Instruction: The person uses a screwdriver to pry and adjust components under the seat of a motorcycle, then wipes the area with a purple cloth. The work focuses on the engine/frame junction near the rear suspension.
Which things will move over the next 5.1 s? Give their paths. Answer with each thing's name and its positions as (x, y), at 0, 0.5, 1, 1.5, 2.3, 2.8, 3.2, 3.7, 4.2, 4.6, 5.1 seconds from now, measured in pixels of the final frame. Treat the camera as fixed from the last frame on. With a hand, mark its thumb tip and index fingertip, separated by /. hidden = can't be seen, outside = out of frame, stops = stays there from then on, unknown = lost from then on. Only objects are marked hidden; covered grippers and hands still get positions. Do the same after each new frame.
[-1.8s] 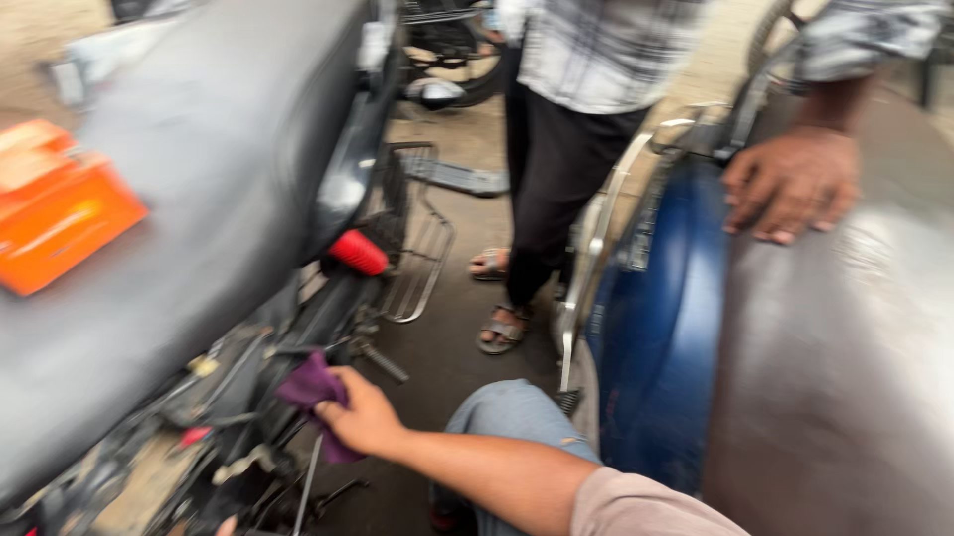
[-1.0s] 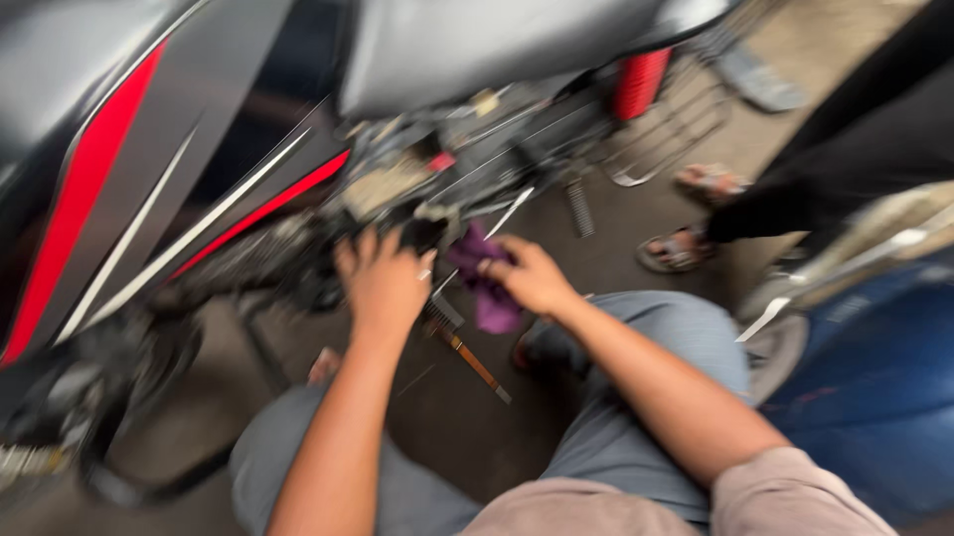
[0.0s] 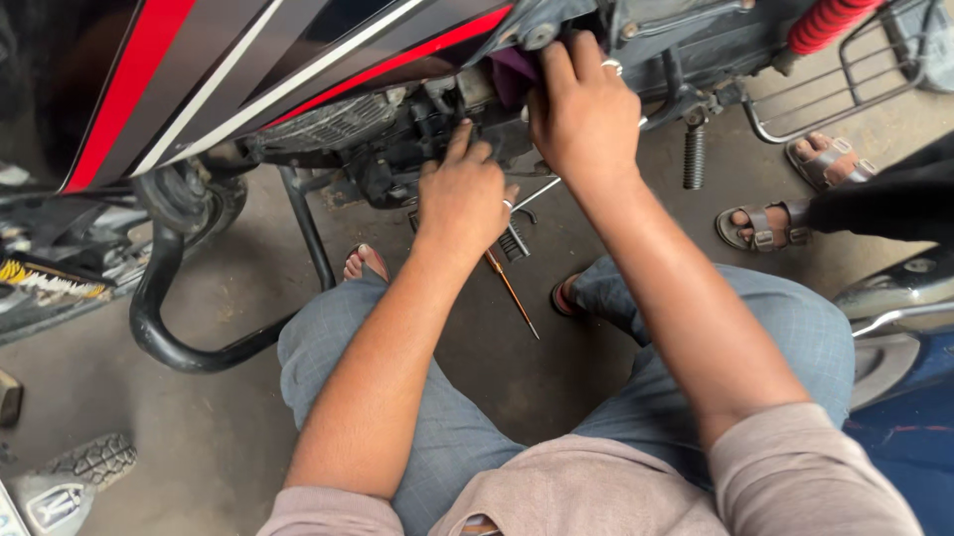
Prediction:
purple cloth: (514, 73) (481, 76) (544, 82) (497, 119) (471, 80) (472, 77) (575, 233) (525, 64) (508, 76) (485, 117) (470, 94)
left hand: (513, 195)/(490, 176) (516, 201)/(492, 178) (512, 202)/(486, 175) (505, 205)/(481, 178) (505, 221)/(479, 181) stops
right hand: (532, 95)/(545, 58) (499, 103)/(487, 77) (565, 127)/(560, 95) (521, 144)/(501, 111) (488, 94)/(489, 83) (491, 79)/(493, 65) (550, 177)/(553, 144) (521, 109)/(523, 39) (516, 130)/(530, 76) (500, 91)/(510, 65) (483, 93)/(490, 66)

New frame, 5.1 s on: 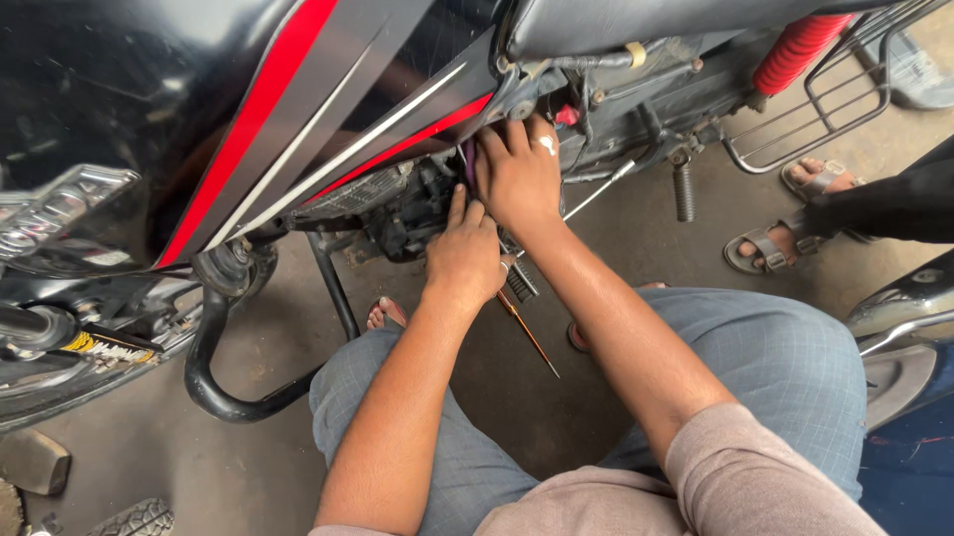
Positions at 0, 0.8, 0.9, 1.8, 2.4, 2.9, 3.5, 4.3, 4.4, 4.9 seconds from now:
purple cloth: (471, 156) (483, 164) (531, 219) (562, 312) (535, 316) (586, 288) (669, 305) (849, 341) (546, 264) (531, 279)
left hand: (512, 264)/(484, 228) (513, 262)/(488, 227) (513, 263)/(489, 224) (519, 237)/(510, 192) (566, 285)/(552, 248) (588, 303)/(583, 285) (500, 212)/(491, 177) (456, 244)/(469, 211) (454, 242)/(469, 211) (463, 249)/(474, 214)
right hand: (482, 155)/(486, 132) (510, 183)/(500, 172) (521, 176)/(524, 166) (608, 269)/(579, 246) (630, 255)/(638, 194) (566, 298)/(530, 252) (948, 265)/outside (652, 248)/(648, 212) (557, 265)/(539, 242) outside

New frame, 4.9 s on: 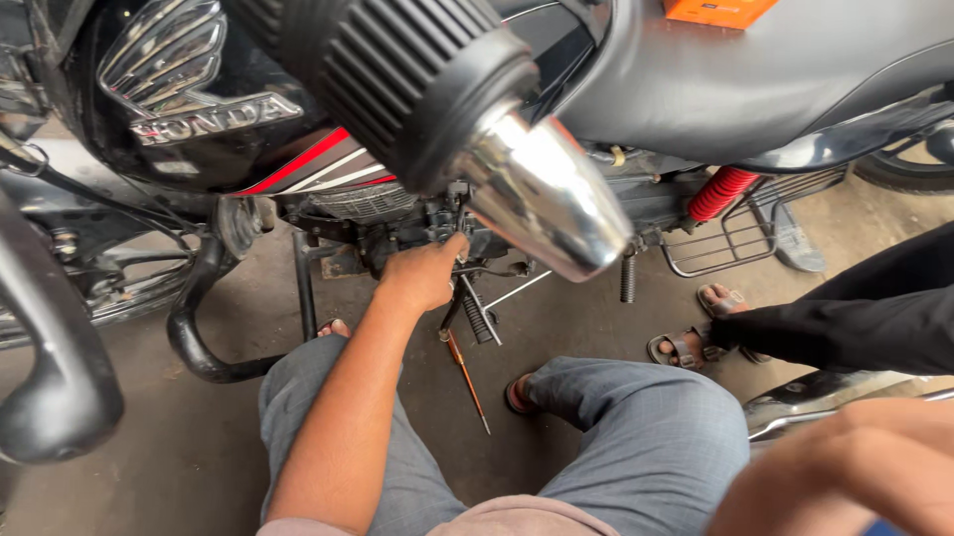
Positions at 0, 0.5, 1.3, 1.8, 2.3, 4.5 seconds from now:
purple cloth: (495, 320) (480, 329) (520, 311) (510, 307) hidden outside
right hand: (833, 326)/(874, 289) (506, 331)/(494, 325) (557, 303)/(537, 286) (535, 344)/(525, 325) (760, 351)/(802, 323) outside

